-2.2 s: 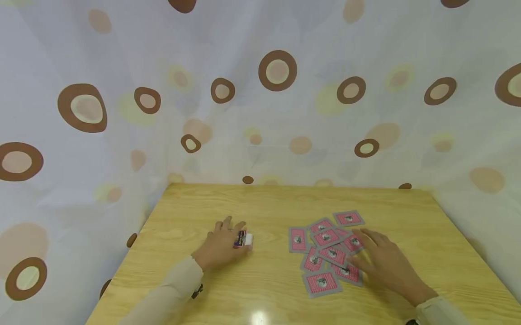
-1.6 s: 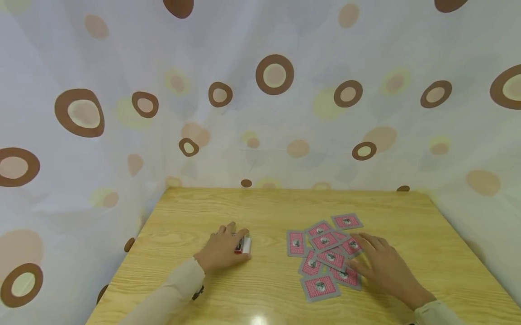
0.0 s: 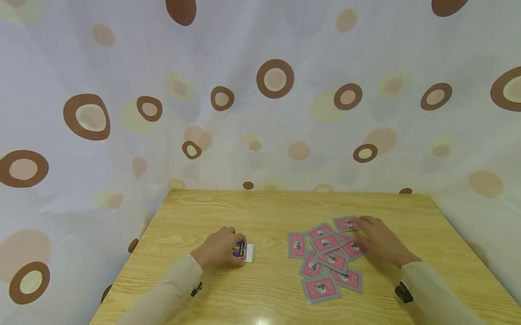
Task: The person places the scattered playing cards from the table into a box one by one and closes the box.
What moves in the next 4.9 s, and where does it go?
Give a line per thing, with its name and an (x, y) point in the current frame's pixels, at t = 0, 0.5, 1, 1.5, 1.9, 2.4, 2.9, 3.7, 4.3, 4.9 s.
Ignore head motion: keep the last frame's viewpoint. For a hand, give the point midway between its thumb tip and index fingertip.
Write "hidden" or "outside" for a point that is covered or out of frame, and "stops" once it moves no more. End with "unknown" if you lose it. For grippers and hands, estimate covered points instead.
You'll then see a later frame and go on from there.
red-backed playing card: (348, 224) (348, 224) (348, 224) (348, 225) (352, 227) (355, 223) (360, 223) (356, 228) (346, 234) (338, 237)
right hand: (355, 227) (354, 220) (353, 222) (354, 224) (357, 225) (358, 222) (364, 223) (362, 228) (353, 232) (344, 236)

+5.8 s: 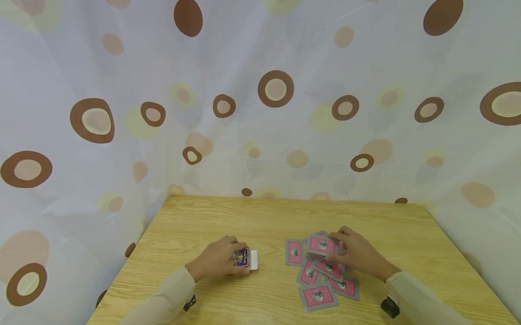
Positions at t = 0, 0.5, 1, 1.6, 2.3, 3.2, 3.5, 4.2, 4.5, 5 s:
red-backed playing card: (322, 246) (315, 244) (310, 246) (298, 248) (287, 252) (270, 259) (268, 262) (264, 263) (260, 263) (255, 264)
right hand: (330, 244) (323, 243) (319, 245) (307, 246) (296, 250) (280, 256) (278, 258) (273, 260) (270, 261) (269, 262)

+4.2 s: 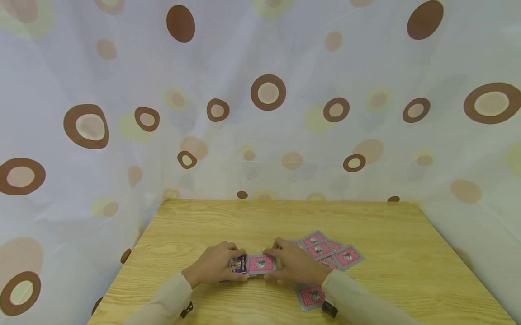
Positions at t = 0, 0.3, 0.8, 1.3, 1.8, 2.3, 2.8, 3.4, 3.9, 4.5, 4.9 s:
red-backed playing card: (260, 264) (257, 264) (252, 265) (246, 266) (243, 267) hidden hidden hidden hidden hidden hidden
right hand: (269, 261) (266, 262) (265, 262) (263, 265) (259, 268) (257, 269) (269, 263) (299, 258) (317, 257) (339, 256) (347, 255)

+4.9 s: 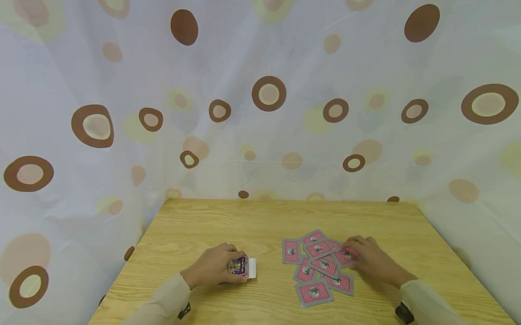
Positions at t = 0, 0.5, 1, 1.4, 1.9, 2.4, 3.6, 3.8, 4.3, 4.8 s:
right hand: (346, 254) (351, 253) (351, 253) (353, 252) (353, 258) (355, 258) (360, 252) (359, 249) (353, 247) (350, 249)

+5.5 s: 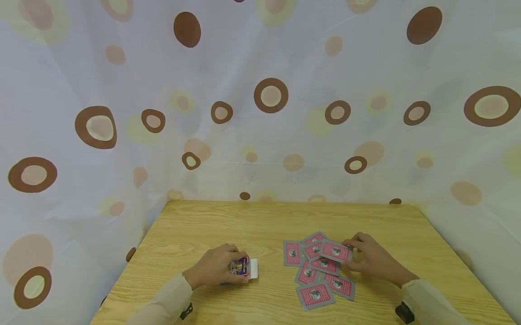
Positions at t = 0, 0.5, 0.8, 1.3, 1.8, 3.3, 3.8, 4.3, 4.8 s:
red-backed playing card: (335, 252) (330, 253) (328, 253) (324, 253) (321, 254) (305, 255) (297, 256) (290, 257) (284, 258)
right hand: (344, 252) (339, 252) (337, 251) (333, 251) (330, 252) (314, 252) (307, 254) (301, 254) (295, 255)

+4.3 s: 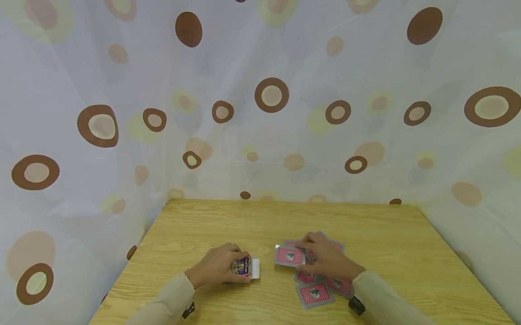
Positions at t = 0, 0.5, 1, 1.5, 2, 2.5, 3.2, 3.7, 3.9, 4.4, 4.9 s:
red-backed playing card: (290, 256) (284, 257) (279, 259) (275, 260) (269, 264) (266, 268) (258, 268) (253, 267) (251, 267) (246, 268) hidden
right hand: (301, 253) (295, 254) (290, 256) (286, 258) (281, 261) (277, 265) (270, 263) (269, 268) (268, 269) (261, 268) (260, 270)

